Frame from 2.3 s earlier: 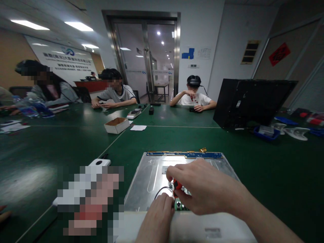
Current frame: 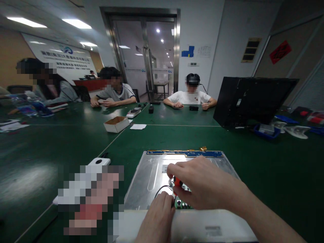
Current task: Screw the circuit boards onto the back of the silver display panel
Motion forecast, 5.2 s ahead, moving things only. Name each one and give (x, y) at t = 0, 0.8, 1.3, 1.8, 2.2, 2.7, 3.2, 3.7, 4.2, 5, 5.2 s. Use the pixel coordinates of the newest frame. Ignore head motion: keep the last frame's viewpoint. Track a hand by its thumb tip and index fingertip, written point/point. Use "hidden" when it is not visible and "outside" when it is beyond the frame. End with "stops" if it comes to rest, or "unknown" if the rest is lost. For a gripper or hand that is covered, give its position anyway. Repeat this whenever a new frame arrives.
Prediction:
orange and black screwdriver: (177, 183) (176, 182) (179, 180) (187, 172) (213, 163) (204, 156) (207, 162) (209, 158) stops
left hand: (178, 207)/(176, 195) (178, 207)/(176, 197) (175, 208)/(176, 200) (169, 210)/(176, 207) (167, 196)/(170, 194) (175, 168)/(176, 168) (178, 167)/(175, 169) (185, 166)/(186, 167) (193, 170)/(202, 173) (203, 181)/(204, 177) (203, 184)/(204, 179)
right hand: (178, 187)/(173, 183) (176, 187)/(174, 183) (178, 187)/(176, 182) (183, 178)/(184, 172) (215, 167)/(216, 162) (204, 155)/(204, 155) (207, 161)/(208, 160) (210, 156)/(212, 157) stops

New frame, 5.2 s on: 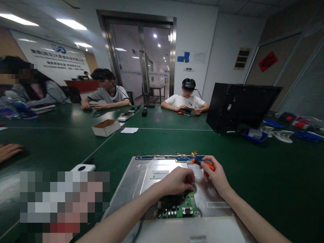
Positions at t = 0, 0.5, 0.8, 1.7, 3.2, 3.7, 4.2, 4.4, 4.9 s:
orange and black screwdriver: (199, 163) (199, 164) (200, 161) (202, 151) (195, 166) stops
right hand: (201, 162)/(203, 161) (200, 163)/(202, 161) (202, 161)/(204, 160) (200, 151)/(201, 146) (193, 170)/(192, 166) (192, 167)/(193, 166) (195, 167)/(192, 164) (192, 166)/(194, 163) (196, 167)/(192, 163)

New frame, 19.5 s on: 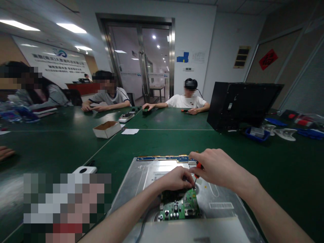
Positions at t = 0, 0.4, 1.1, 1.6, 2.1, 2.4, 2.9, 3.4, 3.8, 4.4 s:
right hand: (193, 168)/(194, 164) (194, 166)/(194, 165) (191, 168)/(195, 164) (199, 172)/(192, 166) (195, 167)/(194, 164) (196, 174)/(189, 168) (197, 168)/(195, 165) (192, 170)/(197, 169) (198, 170)/(194, 167) (192, 164)/(198, 168)

